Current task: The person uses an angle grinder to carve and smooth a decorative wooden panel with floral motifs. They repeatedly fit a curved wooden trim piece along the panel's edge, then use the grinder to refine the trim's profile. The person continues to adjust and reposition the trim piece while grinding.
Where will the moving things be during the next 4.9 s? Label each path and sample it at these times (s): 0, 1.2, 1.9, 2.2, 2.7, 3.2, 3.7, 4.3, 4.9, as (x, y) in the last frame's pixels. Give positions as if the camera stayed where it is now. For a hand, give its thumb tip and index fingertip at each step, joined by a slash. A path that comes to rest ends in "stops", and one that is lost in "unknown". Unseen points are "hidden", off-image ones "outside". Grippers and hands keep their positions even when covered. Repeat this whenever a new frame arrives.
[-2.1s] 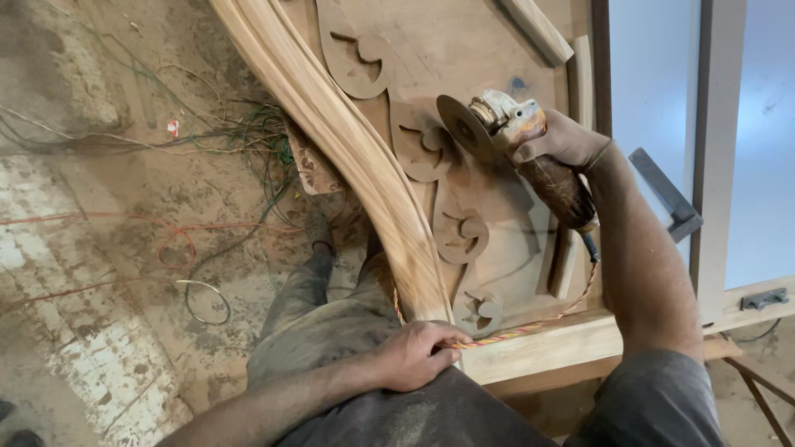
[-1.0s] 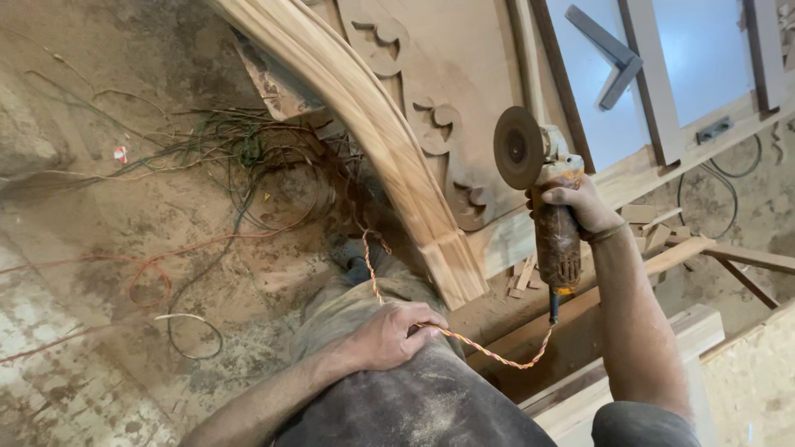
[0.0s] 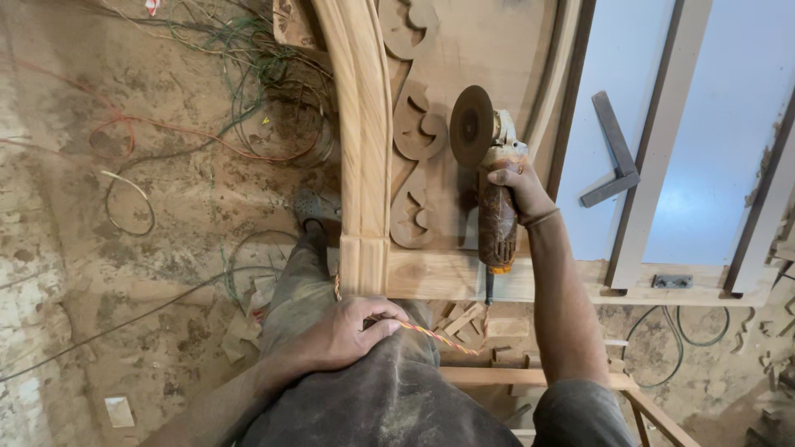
angle grinder with sanding disc: (499, 184) (493, 194) (505, 193) (510, 176) (506, 171) (500, 182) (481, 197) (512, 193) (506, 176)
left hand: (393, 325)/(401, 320) (376, 337)/(385, 330) (395, 337)/(403, 330) (413, 332)/(420, 325) (415, 324)/(421, 319) (404, 328)/(412, 321) (389, 333)/(399, 327) (409, 337)/(416, 331) (423, 326)/(427, 321)
right hand: (494, 179)/(489, 163) (487, 184)/(484, 176) (504, 182)/(498, 171) (502, 169)/(495, 159) (496, 164)/(488, 157) (491, 175)/(486, 164) (478, 185)/(478, 177) (506, 187)/(498, 173) (491, 167)/(485, 161)

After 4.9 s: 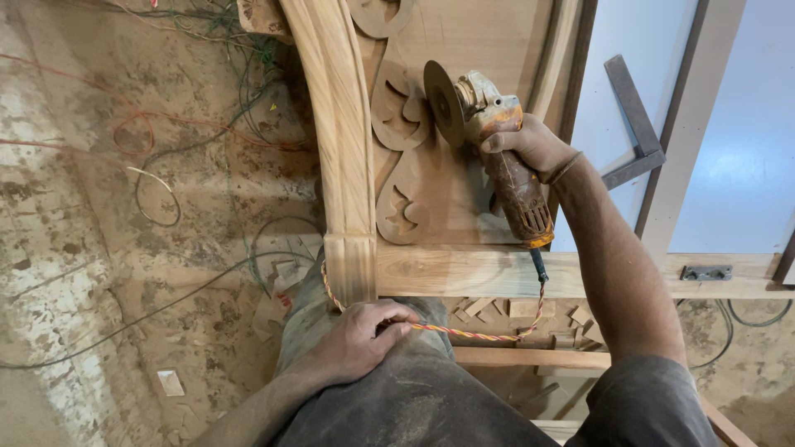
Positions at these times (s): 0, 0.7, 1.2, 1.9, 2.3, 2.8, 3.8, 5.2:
angle grinder with sanding disc: (506, 155) (485, 183) (459, 186) (527, 148) (529, 130) (529, 130) (501, 165) (492, 159)
left hand: (407, 327)/(414, 320) (374, 335)/(383, 325) (342, 342)/(355, 332) (413, 335)/(422, 326) (430, 311)/(440, 304) (429, 311)/(443, 300) (389, 343)/(401, 332) (387, 345)/(395, 334)
right hand: (488, 147)/(483, 139) (474, 173)/(473, 159) (460, 176)/(459, 166) (513, 146)/(502, 129) (516, 133)/(504, 122) (516, 134)/(508, 122) (491, 160)/(486, 145) (480, 150)/(476, 136)

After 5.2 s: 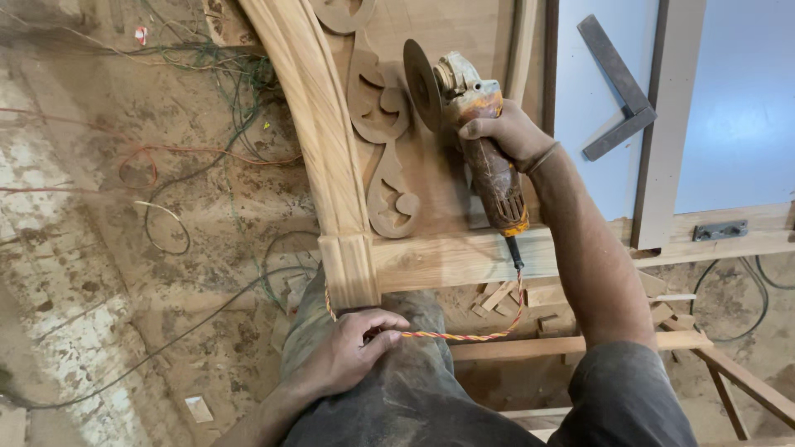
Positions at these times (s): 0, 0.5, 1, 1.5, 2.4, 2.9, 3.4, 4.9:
angle grinder with sanding disc: (481, 139) (479, 141) (462, 162) (447, 165) (405, 219) (312, 133) outside outside
left hand: (396, 336)/(404, 325) (403, 327)/(410, 318) (372, 320)/(380, 310) (349, 316)/(358, 303) (305, 305)/(330, 288) (212, 230)/(225, 127) outside outside
right hand: (467, 131)/(462, 118) (463, 134)/(459, 124) (453, 150)/(451, 142) (440, 151)/(439, 143) (435, 204)/(417, 184) (338, 105)/(336, 66) outside outside

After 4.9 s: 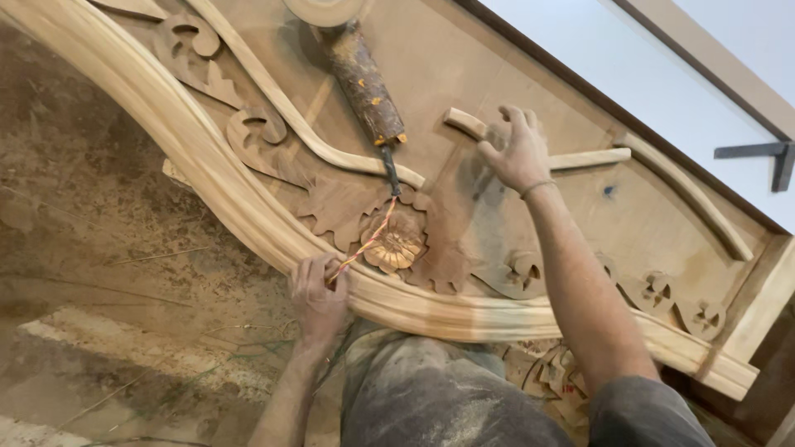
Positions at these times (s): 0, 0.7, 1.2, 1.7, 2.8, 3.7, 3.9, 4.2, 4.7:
arched wooden trim strip: (691, 190) (691, 190) (691, 190) (691, 190) (674, 195) (638, 260) (648, 262) stops
wavy wooden trim strip: (532, 160) (493, 236) (491, 242) (489, 246) (480, 236) (465, 237) (471, 239) (491, 242) (451, 230)
left hand: (344, 268)/(334, 256) (415, 200)/(417, 184) (418, 183)/(418, 183) (416, 194)/(412, 185) (532, 239)/(533, 208) (565, 255)/(565, 239) (564, 253)/(565, 239) (567, 253)/(565, 238) (563, 244)/(564, 233)
right hand: (480, 140)/(501, 106) (489, 244)/(488, 227) (484, 250)/(483, 233) (482, 250)/(485, 237) (690, 218)/(692, 202) (665, 279)/(663, 261) (658, 276)/(659, 258) (665, 274)/(669, 256) (640, 268)/(645, 247)

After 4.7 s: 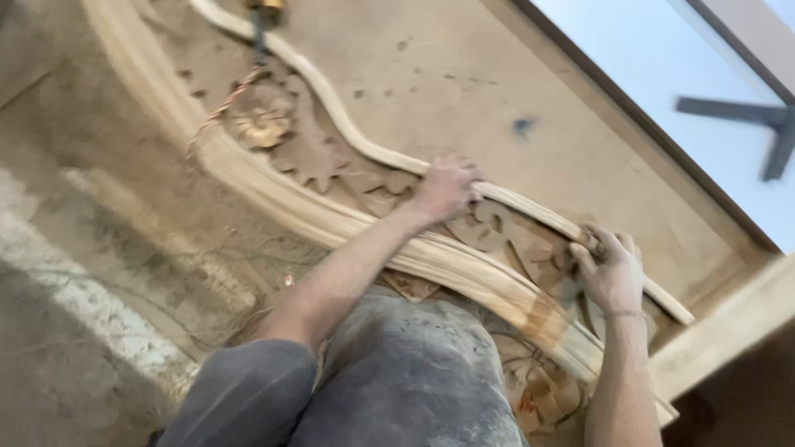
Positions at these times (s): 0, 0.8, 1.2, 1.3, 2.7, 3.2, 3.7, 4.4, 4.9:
arched wooden trim strip: (584, 237) (560, 227) (571, 234) (570, 234) (588, 245) (584, 243) (569, 242) (580, 240) (585, 245)
wavy wooden trim strip: (363, 145) (382, 158) (380, 158) (380, 158) (359, 153) (343, 148) (352, 149) (368, 151) (368, 151)
left hand: (479, 191)/(485, 179) (311, 70)/(316, 71) (309, 75)/(314, 72) (307, 76)/(314, 73) (287, 68)/(292, 65) (292, 83)/(296, 77) unknown
right hand: (567, 245)/(582, 223) (475, 203)/(478, 183) (480, 204)/(484, 186) (481, 205)/(485, 185) (556, 241)/(565, 224) (550, 240)/(564, 223) (658, 312)/(677, 299) (662, 317)/(676, 306) (670, 328)/(685, 314)

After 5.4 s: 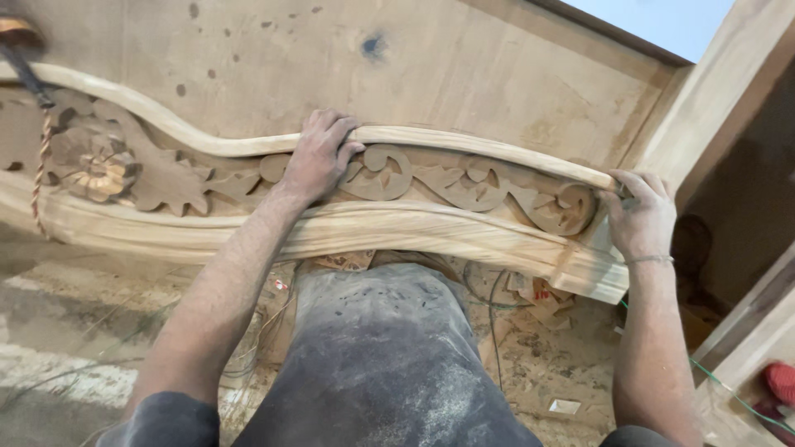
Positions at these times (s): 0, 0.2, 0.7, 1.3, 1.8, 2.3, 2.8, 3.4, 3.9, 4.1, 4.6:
arched wooden trim strip: (487, 149) (487, 146) (486, 148) (488, 148) (485, 149) (493, 147) (487, 149) (498, 147) (500, 143) (504, 141) (485, 219)
wavy wooden trim strip: (217, 147) (221, 146) (222, 147) (214, 146) (217, 147) (221, 148) (220, 148) (224, 145) (233, 142) (231, 141) (219, 142)
left hand: (360, 146)/(356, 124) (359, 147)/(355, 124) (355, 146)/(356, 125) (352, 146)/(351, 125) (353, 146)/(354, 124) (354, 147)/(355, 125) (353, 148)/(354, 125) (361, 147)/(360, 123) (368, 145)/(367, 117) (364, 147)/(359, 114) (110, 89)/(29, 58)
right hand: (605, 196)/(613, 179) (604, 195)/(612, 178) (602, 195)/(610, 176) (615, 199)/(627, 180) (615, 202)/(625, 185) (616, 197)/(629, 180) (616, 200)/(627, 182) (607, 202)/(631, 177) (495, 161)/(506, 129) (489, 150)/(493, 126) (484, 230)/(478, 207)

